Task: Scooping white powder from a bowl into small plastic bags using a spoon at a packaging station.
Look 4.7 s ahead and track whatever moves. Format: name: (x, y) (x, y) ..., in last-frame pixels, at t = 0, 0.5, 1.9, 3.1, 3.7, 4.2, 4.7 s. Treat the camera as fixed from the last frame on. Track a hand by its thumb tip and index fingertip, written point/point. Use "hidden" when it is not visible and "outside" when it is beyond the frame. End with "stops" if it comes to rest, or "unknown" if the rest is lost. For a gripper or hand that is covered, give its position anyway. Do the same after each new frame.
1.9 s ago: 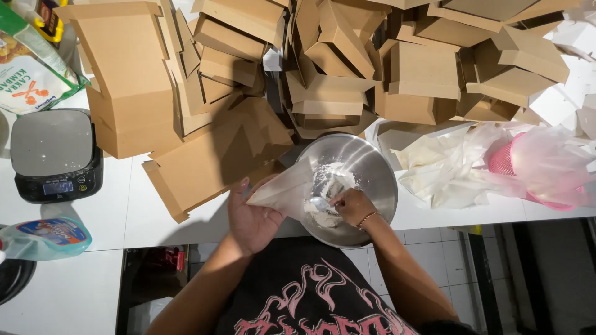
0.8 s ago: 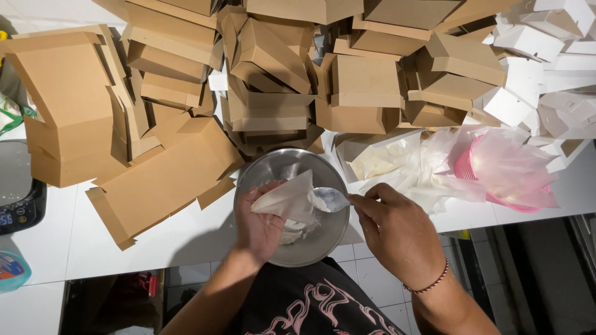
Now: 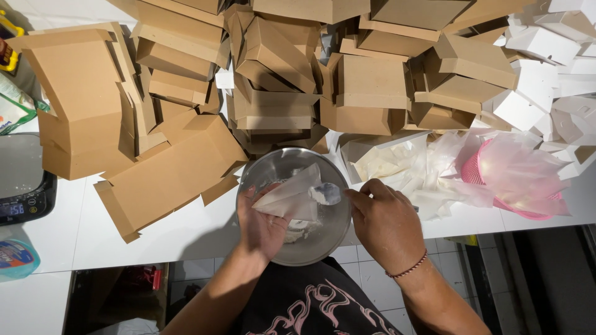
metal spoon: (336, 194) (317, 196) (333, 189) (289, 197) (305, 186) (310, 210) (286, 212)
small translucent plastic bag: (292, 196) (291, 194) (251, 182) (227, 190) (237, 181) (247, 179) (232, 175)
left hand: (251, 185)/(275, 186) (252, 189)/(278, 188) (212, 190)/(241, 174) (205, 201)/(229, 190) (211, 189)/(230, 182) (211, 179)/(235, 173) (200, 169)/(225, 165)
right hand: (358, 201)/(348, 194) (327, 195)/(324, 197) (347, 189)/(344, 189) (289, 194)/(288, 199) (322, 197)/(320, 195) (325, 223)/(325, 228) (297, 218)/(294, 216)

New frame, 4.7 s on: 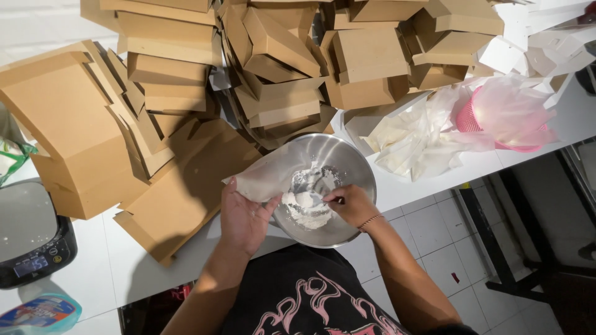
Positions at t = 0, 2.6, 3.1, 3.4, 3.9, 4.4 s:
metal spoon: (317, 200) (476, 113) (441, 96) (437, 94) (527, 85) (491, 143)
small translucent plastic bag: (264, 177) (459, 114) hidden hidden hidden hidden
small translucent plastic bag: hidden hidden hidden hidden (487, 101) (417, 184)
right hand: (329, 204)/(325, 202) (468, 128)/(472, 131) (430, 117)/(442, 111) (433, 115)/(441, 109) (500, 102)/(519, 105) (460, 180)/(478, 142)

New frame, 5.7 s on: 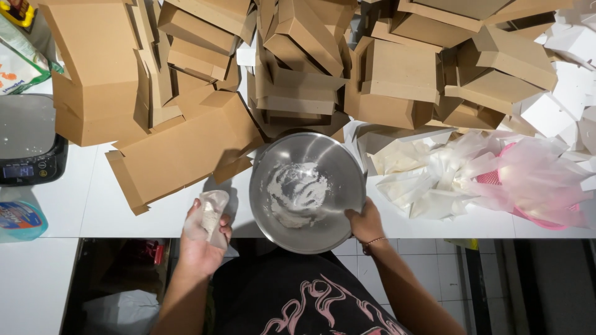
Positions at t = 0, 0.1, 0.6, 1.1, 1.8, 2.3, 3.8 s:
metal spoon: (364, 186) (372, 187) (400, 194) (378, 180) (321, 168) (301, 169) (372, 155)
steel mixing bowl: (307, 193) (310, 198) (333, 202) (315, 186) (306, 185) stops
small translucent plastic bag: (209, 218) (196, 215) (178, 210) (215, 214) (227, 195) (224, 223) (292, 166)
left hand: (199, 198)/(215, 201) (187, 197)/(203, 198) (178, 195)/(202, 192) (210, 184)/(229, 193) (192, 185)/(215, 192) (200, 202)/(228, 198) (254, 155)/(274, 149)
right hand: (345, 207)/(354, 204) (350, 214)/(352, 206) (380, 223)/(382, 213) (359, 206)/(362, 199) (332, 180)/(328, 180) (302, 180)/(300, 174) (379, 180)/(389, 162)

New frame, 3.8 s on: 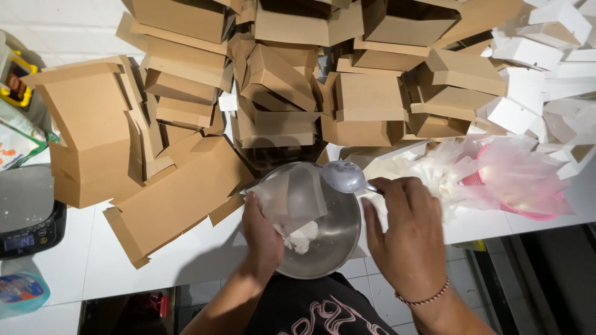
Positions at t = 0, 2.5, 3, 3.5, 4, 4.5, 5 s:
metal spoon: (356, 181) (437, 170) (407, 182) (439, 176) (469, 211) (360, 241) (307, 197)
small translucent plastic bag: (290, 197) (459, 157) hidden hidden hidden hidden hidden
small translucent plastic bag: hidden hidden hidden (446, 162) (455, 203) (311, 252) (246, 246)
right hand: (366, 204)/(372, 186) (439, 169)/(444, 167) (417, 169)/(415, 168) (457, 166)/(454, 157) (470, 176)/(465, 178) (357, 225)/(354, 205) (322, 205)/(317, 204)

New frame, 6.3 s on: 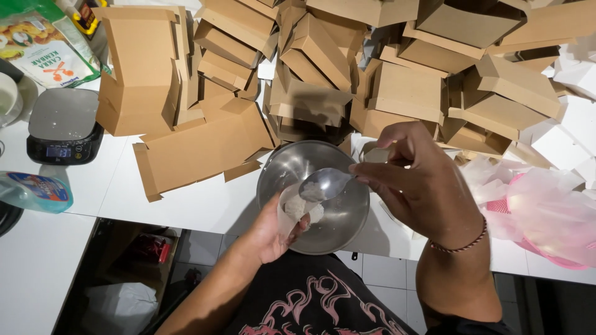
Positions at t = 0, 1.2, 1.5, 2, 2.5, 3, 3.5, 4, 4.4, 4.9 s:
metal spoon: (339, 181) (340, 249) (404, 244) (530, 193) (517, 192) (482, 196) (470, 182) (434, 168) (497, 192) (342, 211)
small translucent plastic bag: (295, 209) (315, 244) (365, 218) (514, 200) hidden hidden hidden hidden hidden hidden
small translucent plastic bag: hidden hidden hidden hidden hidden hidden hidden hidden (479, 201) (303, 211)
left hand: (287, 186)/(313, 204) (319, 218)/(330, 239) (317, 220)/(331, 230) (262, 207)/(281, 210) (242, 221)/(261, 221) (244, 219)/(263, 219) (238, 221)/(256, 220) (243, 219)/(262, 218) (300, 211)/(318, 215) (276, 186)/(303, 199)
right hand: (362, 177)/(355, 169) (334, 243)/(327, 234) (405, 223)/(401, 224) (542, 198)/(541, 202) (525, 195)/(522, 194) (499, 204)/(494, 198) (465, 184)/(470, 181) (444, 168)/(442, 167) (491, 185)/(483, 180) (331, 205)/(336, 192)

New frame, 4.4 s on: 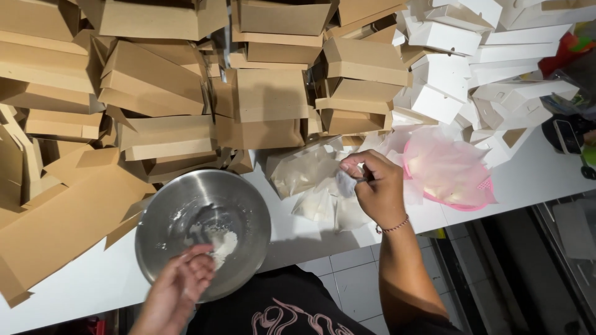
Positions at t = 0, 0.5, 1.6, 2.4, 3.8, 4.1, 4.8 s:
metal spoon: (359, 176) (200, 254) (207, 248) (209, 242) (396, 181) (404, 179) (323, 155)
small translucent plastic bag: (346, 190) (175, 260) (135, 245) (174, 256) (387, 158) hidden hidden
left hand: (187, 253)/(212, 249) (150, 237)/(189, 239) (82, 247)/(111, 239) (133, 245)/(165, 240) unknown
right hand: (353, 170)/(343, 169) (185, 251)/(188, 235) (220, 240)/(215, 243) (198, 269)/(208, 226) (393, 178)/(396, 179) (398, 176)/(403, 170) (327, 160)/(324, 157)

